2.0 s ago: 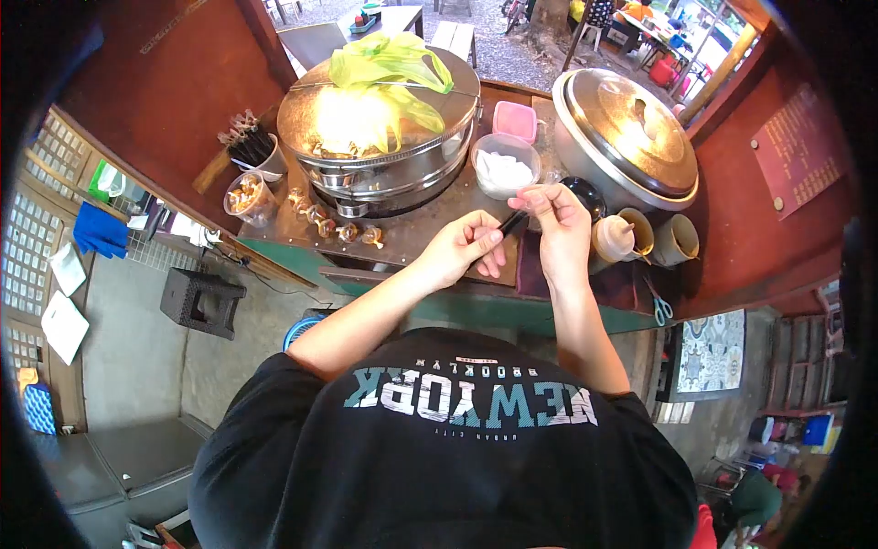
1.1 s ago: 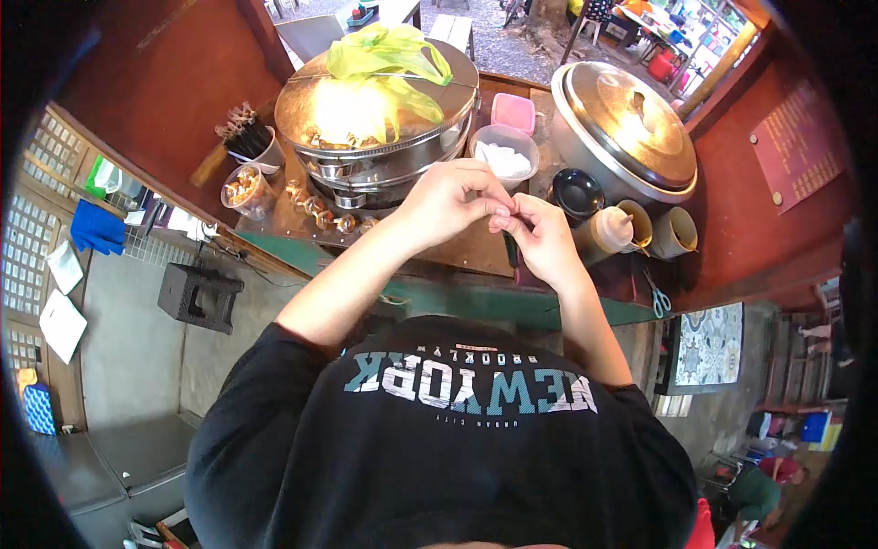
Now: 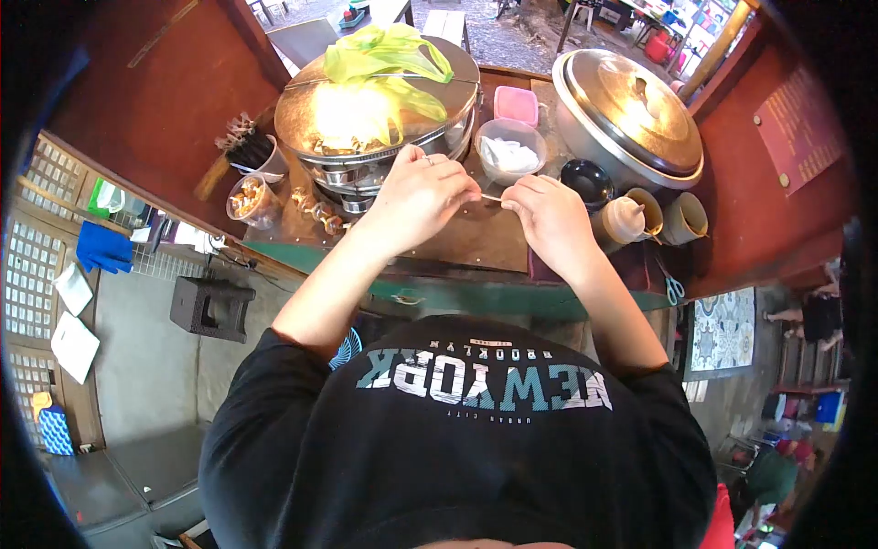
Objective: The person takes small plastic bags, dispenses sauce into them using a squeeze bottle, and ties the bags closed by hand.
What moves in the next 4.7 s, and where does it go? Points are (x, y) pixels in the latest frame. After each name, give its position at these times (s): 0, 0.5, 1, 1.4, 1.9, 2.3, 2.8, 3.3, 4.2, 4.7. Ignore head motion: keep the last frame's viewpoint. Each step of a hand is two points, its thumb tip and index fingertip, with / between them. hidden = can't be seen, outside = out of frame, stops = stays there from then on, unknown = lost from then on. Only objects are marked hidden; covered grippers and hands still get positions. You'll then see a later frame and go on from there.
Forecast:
slim plastic bag of dark sauce: (510, 205) (528, 220) (520, 228) (513, 234) (506, 241) (508, 235) (507, 235) (500, 241) (511, 242) (510, 241)
left hand: (469, 198)/(469, 194) (512, 198)/(522, 211) (514, 221)/(515, 209) (511, 220)/(504, 219) (512, 226)/(499, 222) (514, 209)/(514, 200) (505, 216)/(506, 205) (513, 212)/(509, 203) (513, 220)/(512, 212) (517, 211)/(512, 209)
right hand: (510, 207)/(510, 204) (521, 188)/(519, 191) (524, 203)/(525, 203) (521, 216)/(523, 216) (515, 227)/(518, 220) (522, 211)/(525, 206) (517, 214)/(518, 209) (521, 213)/(520, 206) (524, 217)/(529, 211) (532, 214)/(530, 205)

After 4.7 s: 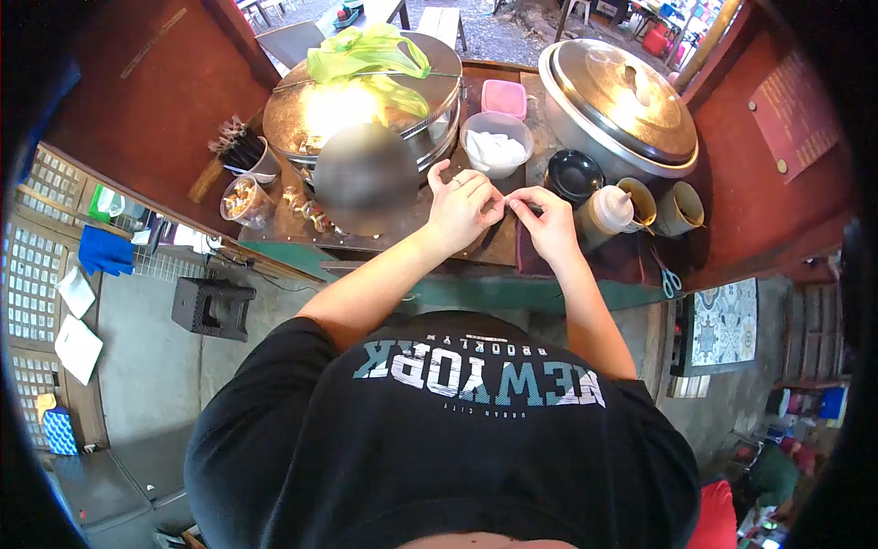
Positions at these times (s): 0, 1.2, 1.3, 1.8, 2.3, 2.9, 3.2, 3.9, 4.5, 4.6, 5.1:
slim plastic bag of dark sauce: (491, 233) (485, 234) (485, 234) (483, 239) (483, 246) (483, 257) (482, 269) hidden hidden hidden (474, 273)
left hand: (498, 202)/(493, 201) (497, 207)/(492, 202) (498, 208)/(493, 203) (497, 209)/(490, 206) (498, 218)/(493, 212) (501, 225)/(497, 215) (503, 240)/(500, 232) (500, 228)/(496, 228) (512, 248)/(498, 246) (515, 248)/(502, 246) (507, 235)/(509, 231)
right hand: (513, 205)/(511, 196) (504, 199)/(504, 199) (507, 199)/(504, 202) (504, 201)/(506, 199) (509, 203)/(512, 202) (502, 209)/(507, 199) (506, 208)/(515, 215) (491, 218)/(497, 212) (501, 237)/(512, 235) (505, 235)/(516, 236) (505, 210)/(516, 218)

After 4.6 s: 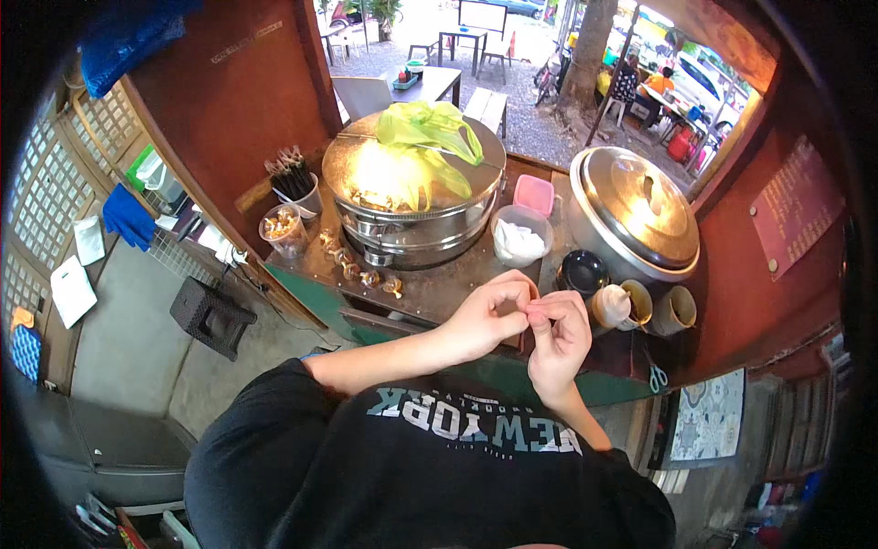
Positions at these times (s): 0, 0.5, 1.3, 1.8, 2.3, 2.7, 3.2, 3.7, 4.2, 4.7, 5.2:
slim plastic bag of dark sauce: hidden (499, 337) (511, 307) (526, 294) (536, 280) (548, 286) stops
slim plastic sauce bag: hidden hidden hidden hidden (513, 260) (482, 296) (505, 307) (521, 277) (519, 296) (514, 280) (511, 292)
sauce squeeze bottle: (605, 309) (605, 309) (605, 309) (605, 309) (605, 309) (605, 309) (605, 309) (605, 309) (607, 305) (551, 300) (543, 305)
left hand: (531, 322)/(520, 319) (526, 311)/(527, 308) (499, 278)/(505, 277) (490, 262)/(478, 249) (511, 274)/(510, 272) (477, 290)/(487, 274) (498, 300)/(507, 306) (512, 267)/(520, 273) (521, 288)/(518, 290) (500, 279)/(509, 270) (493, 292)/(510, 282)
right hand: (526, 310)/(534, 312) (529, 290)/(536, 298) (482, 327)/(498, 318) (514, 307)/(521, 302) (523, 287)/(527, 273) (482, 305)/(482, 303) (497, 316)/(488, 322) (539, 347)/(547, 358) (573, 311)/(613, 304) (517, 334)/(548, 288) (513, 336)/(540, 288)

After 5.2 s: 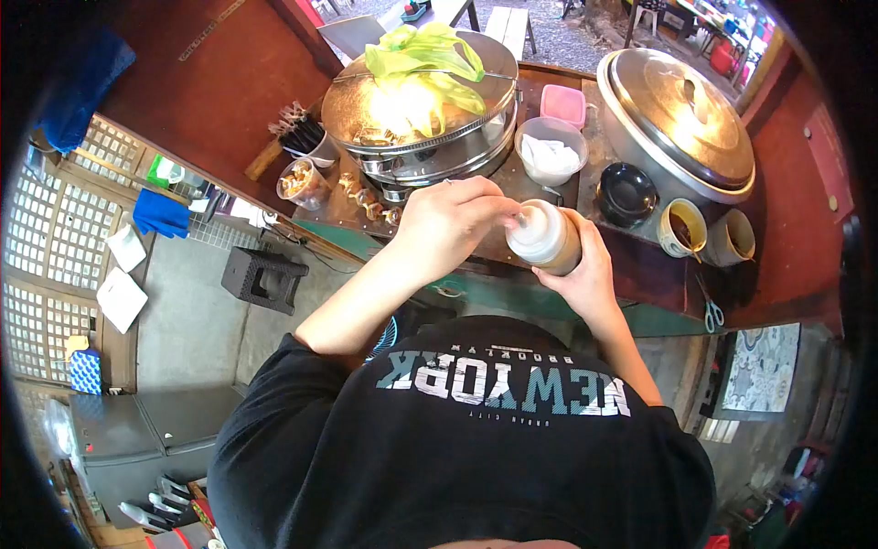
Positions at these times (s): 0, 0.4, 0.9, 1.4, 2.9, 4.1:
slim plastic sauce bag: (519, 220) (519, 220) (514, 224) (501, 214) (498, 182) (510, 219)
sauce squeeze bottle: (546, 237) (549, 237) (548, 237) (547, 234) (603, 125) (609, 51)
left hand: (497, 221)/(515, 208) (506, 235)/(521, 219) (505, 236)/(512, 221) (497, 223)/(505, 206) (521, 177)/(510, 164) (540, 159)/(547, 152)
right hand: (539, 268)/(563, 211) (552, 269)/(570, 211) (553, 271)/(567, 212) (554, 269)/(566, 209) (637, 135)/(572, 77) (623, 51)/(549, 34)

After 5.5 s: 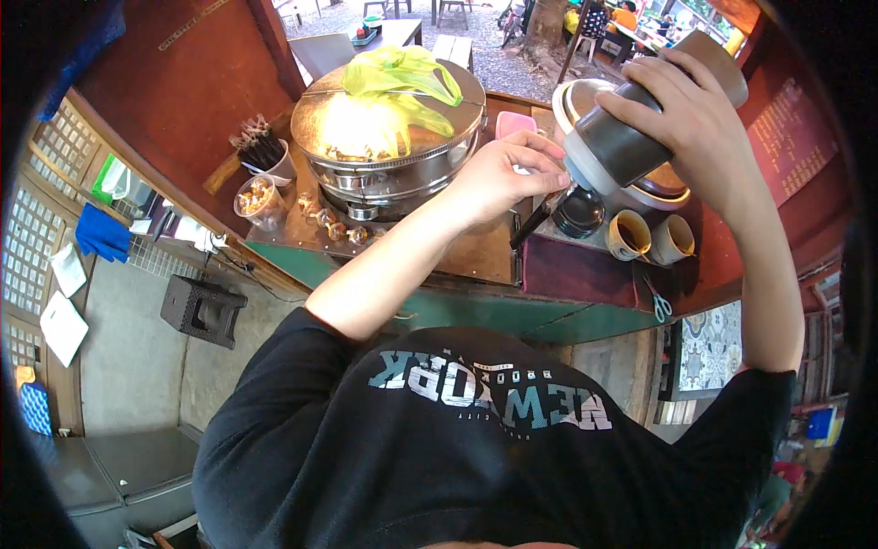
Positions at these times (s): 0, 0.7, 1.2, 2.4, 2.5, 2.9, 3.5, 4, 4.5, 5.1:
slim plastic sauce bag: (534, 221) (535, 224) (534, 221) (519, 226) (518, 229) (514, 234) (506, 245) stops
sauce squeeze bottle: (645, 119) (644, 142) (640, 168) (604, 239) stops
left hand: (565, 188)/(565, 186) (558, 197)/(561, 191) (553, 197)/(552, 192) (524, 205)/(525, 200) (521, 207)/(522, 202) (514, 217)/(517, 210) (513, 211)/(511, 207) (512, 204)/(512, 197) (519, 202)/(523, 194) (517, 197)/(519, 188)
right hand: (668, 118)/(612, 90) (662, 149)/(622, 116) (654, 176)/(627, 134) (573, 250)/(613, 232) (587, 251)/(631, 242) (535, 218)/(538, 209) (520, 208)/(519, 202) (511, 216)/(513, 211) (517, 216)/(515, 203) (519, 199)/(506, 199)

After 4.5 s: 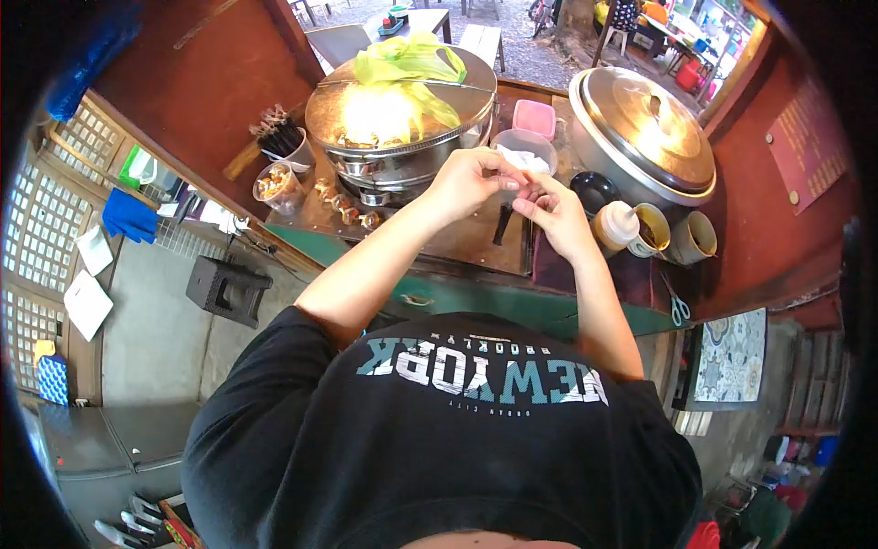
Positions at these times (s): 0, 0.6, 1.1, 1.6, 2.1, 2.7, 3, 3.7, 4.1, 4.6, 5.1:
slim plastic sauce bag: (502, 224) (496, 226) (489, 225) (485, 229) (479, 220) (480, 211) (481, 198) (490, 233) (511, 220) (506, 231) (506, 234)
left hand: (516, 188)/(520, 180) (509, 182)/(512, 173) (492, 162)/(497, 160) (495, 175)/(497, 169) (481, 161)/(486, 158) (509, 216)/(488, 163) (502, 198)/(492, 184) (508, 216)/(518, 225) (513, 223)/(522, 222) (507, 225)/(519, 240) (496, 216)/(519, 214)
right hand: (514, 202)/(513, 189) (512, 184)/(500, 185) (489, 192)/(484, 187) (496, 183)/(491, 183) (484, 183)/(483, 178) (498, 160)/(501, 165) (505, 161)/(507, 166) (533, 177)/(527, 183) (545, 177)/(539, 181) (549, 179)/(540, 182) (525, 192)/(520, 197)

